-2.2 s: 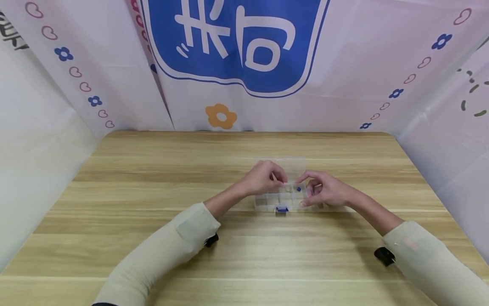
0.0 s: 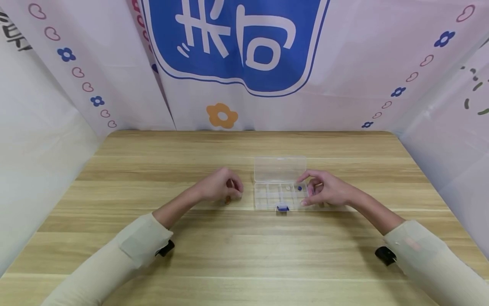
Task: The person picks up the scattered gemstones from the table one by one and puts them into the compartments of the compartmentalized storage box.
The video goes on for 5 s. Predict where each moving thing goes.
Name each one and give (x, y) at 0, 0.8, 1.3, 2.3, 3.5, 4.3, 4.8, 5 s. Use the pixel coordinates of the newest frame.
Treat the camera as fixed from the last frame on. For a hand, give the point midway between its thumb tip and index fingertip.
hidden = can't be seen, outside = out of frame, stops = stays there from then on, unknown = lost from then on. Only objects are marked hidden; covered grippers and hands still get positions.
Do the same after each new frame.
yellow gemstone: (241, 195) (263, 184) (281, 187) (280, 186) (292, 193) (303, 202) stops
left hand: (235, 195) (256, 184) (273, 186) (273, 185) (284, 193) (262, 184) (245, 184) (235, 184)

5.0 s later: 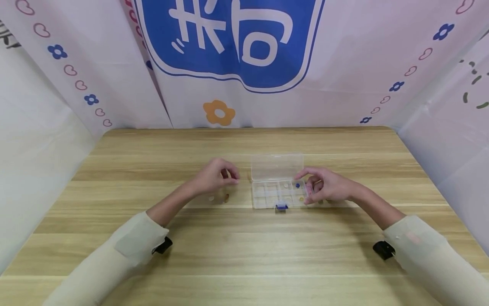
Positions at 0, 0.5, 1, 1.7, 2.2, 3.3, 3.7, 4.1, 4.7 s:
pale translucent gemstone: (212, 199) (212, 199) (212, 199) (212, 199) (209, 199) (218, 194) (227, 188) (240, 183) (254, 183)
left hand: (233, 182) (218, 188) (211, 198) (203, 201) (201, 202) (211, 194) (219, 189) (232, 185) (245, 183)

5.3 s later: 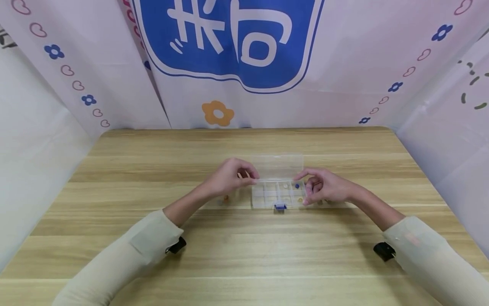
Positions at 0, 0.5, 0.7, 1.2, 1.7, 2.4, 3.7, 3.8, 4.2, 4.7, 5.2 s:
pale translucent gemstone: (258, 180) (263, 180) (265, 180) (268, 180) (271, 180) (273, 181) (274, 186) stops
left hand: (250, 182) (256, 181) (258, 182) (260, 181) (263, 180) (265, 181) (241, 186) (238, 187) (229, 189) (221, 195) (222, 198)

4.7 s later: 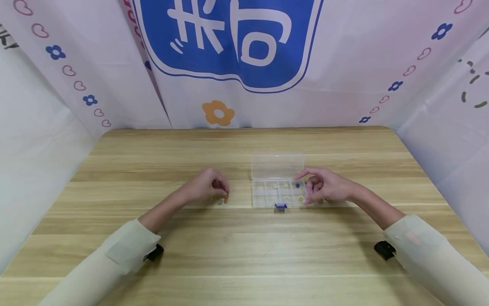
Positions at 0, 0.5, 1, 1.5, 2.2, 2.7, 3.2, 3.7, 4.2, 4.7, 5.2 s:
red-orange gemstone: (227, 196) (227, 196) (227, 196) (230, 193) (232, 192) (237, 189) (240, 190) (244, 188) (247, 187) (253, 185) (260, 186)
left hand: (221, 194) (222, 197) (221, 197) (223, 194) (225, 192) (230, 189) (233, 190) (237, 190) (239, 190) (245, 187) (253, 187)

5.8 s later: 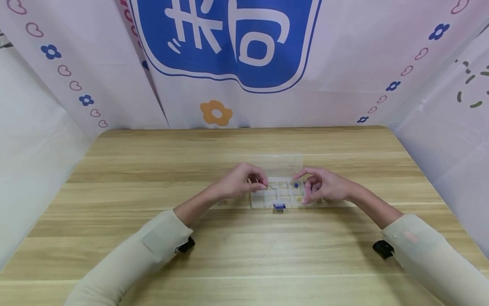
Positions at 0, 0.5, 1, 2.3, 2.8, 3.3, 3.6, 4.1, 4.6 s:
red-orange gemstone: (267, 187) (272, 189) (274, 190) (272, 201) stops
left hand: (259, 188) (265, 190) (267, 190) (229, 192) (221, 202) (220, 203) (220, 201) (222, 198) (223, 195)

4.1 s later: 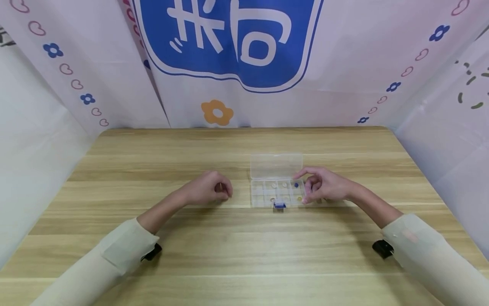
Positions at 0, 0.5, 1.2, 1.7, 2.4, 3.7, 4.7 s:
amber gemstone: (229, 197) (231, 195) (237, 190) (239, 188) (244, 184) (256, 180) (259, 182)
left hand: (223, 197) (224, 194) (229, 191) (232, 188) (237, 185) (248, 181) (251, 182)

